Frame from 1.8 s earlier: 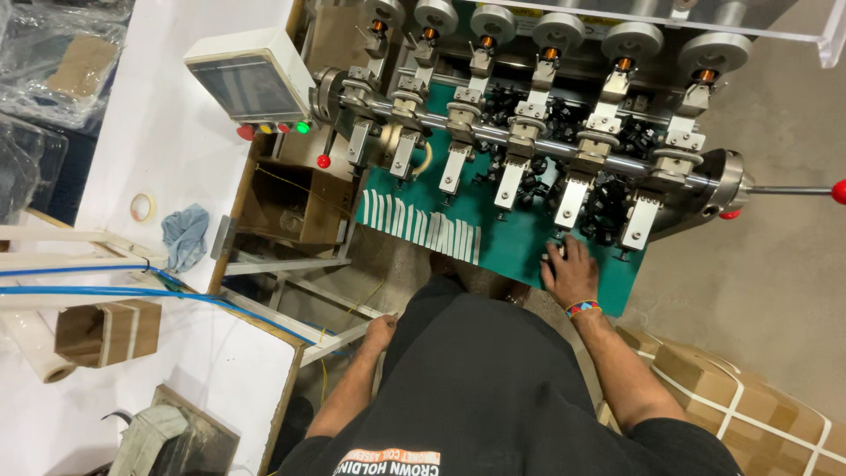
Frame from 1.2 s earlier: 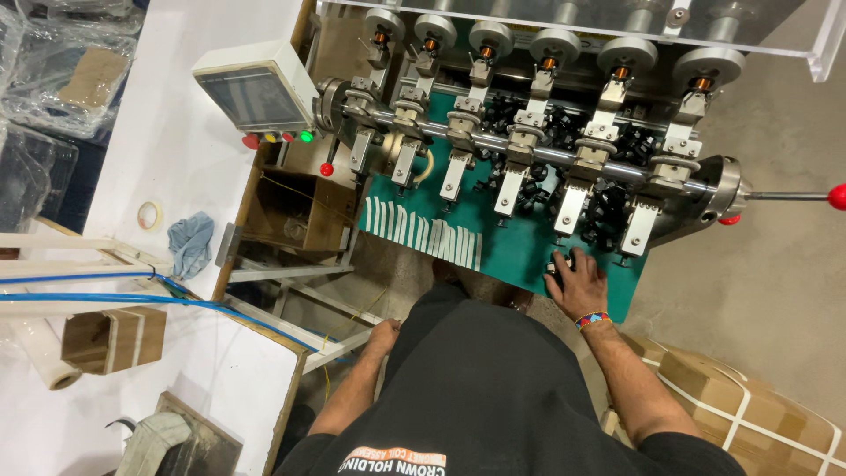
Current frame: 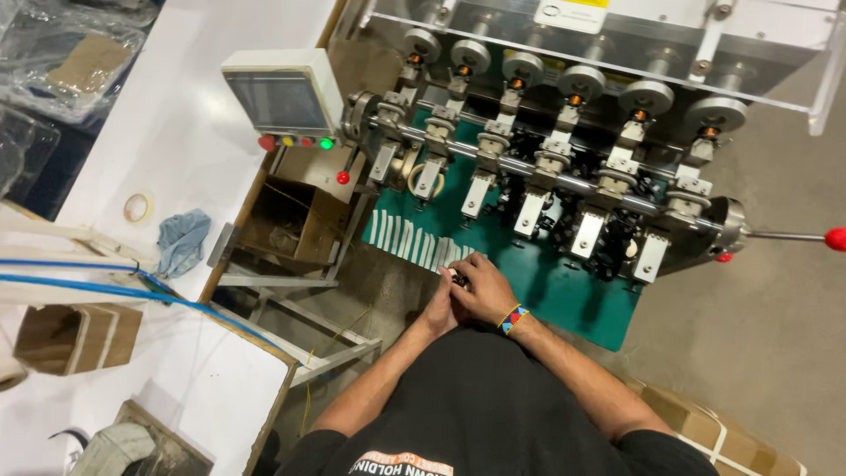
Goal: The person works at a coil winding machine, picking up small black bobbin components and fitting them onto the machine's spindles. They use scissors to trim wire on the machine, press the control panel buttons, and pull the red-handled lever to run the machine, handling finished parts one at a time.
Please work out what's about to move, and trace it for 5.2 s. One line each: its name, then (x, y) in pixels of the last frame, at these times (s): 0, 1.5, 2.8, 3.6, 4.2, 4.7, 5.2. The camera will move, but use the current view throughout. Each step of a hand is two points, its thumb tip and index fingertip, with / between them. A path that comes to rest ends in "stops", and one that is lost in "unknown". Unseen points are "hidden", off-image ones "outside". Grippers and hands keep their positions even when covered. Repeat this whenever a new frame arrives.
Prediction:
bunch of small black taped bobbins: (456, 278) (186, 376) (183, 384) hidden hidden hidden hidden
roll of masking tape: (426, 181) (426, 181) (433, 197) (509, 331) (516, 343) (508, 345) (507, 339)
left hand: (441, 267)/(481, 270) (212, 358)/(184, 371) (363, 337)/(359, 331) (507, 328)/(507, 313) (532, 291)/(539, 282) (511, 318)/(514, 294) (525, 292)/(522, 284)
right hand: (450, 283)/(451, 269) (458, 330)/(467, 320) (429, 201)/(434, 195) (502, 333)/(508, 332) (527, 325)/(510, 334) (499, 336)/(503, 337) (517, 324)/(501, 335)

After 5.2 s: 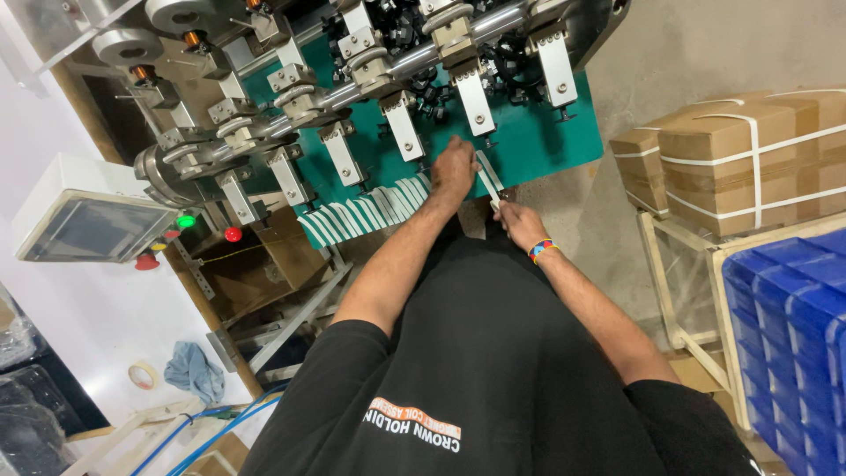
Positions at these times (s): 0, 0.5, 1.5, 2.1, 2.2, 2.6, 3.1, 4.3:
roll of masking tape: (501, 212) (492, 215) (483, 220) (483, 211) (483, 217) (478, 223) (481, 212) (469, 224)
left hand: (481, 161)/(472, 157) (486, 213)/(472, 192) (476, 209)/(464, 201) (463, 188)/(443, 164) (469, 210)/(451, 186) (452, 167)/(448, 176) (458, 197)/(441, 175) (460, 220)/(450, 212)
right hand: (497, 196)/(492, 215) (478, 222)/(484, 216) (470, 220)/(473, 219) (469, 207)/(478, 215) (466, 222)/(472, 218) (471, 210)/(466, 228) (462, 213)/(470, 208) (450, 230)/(455, 230)

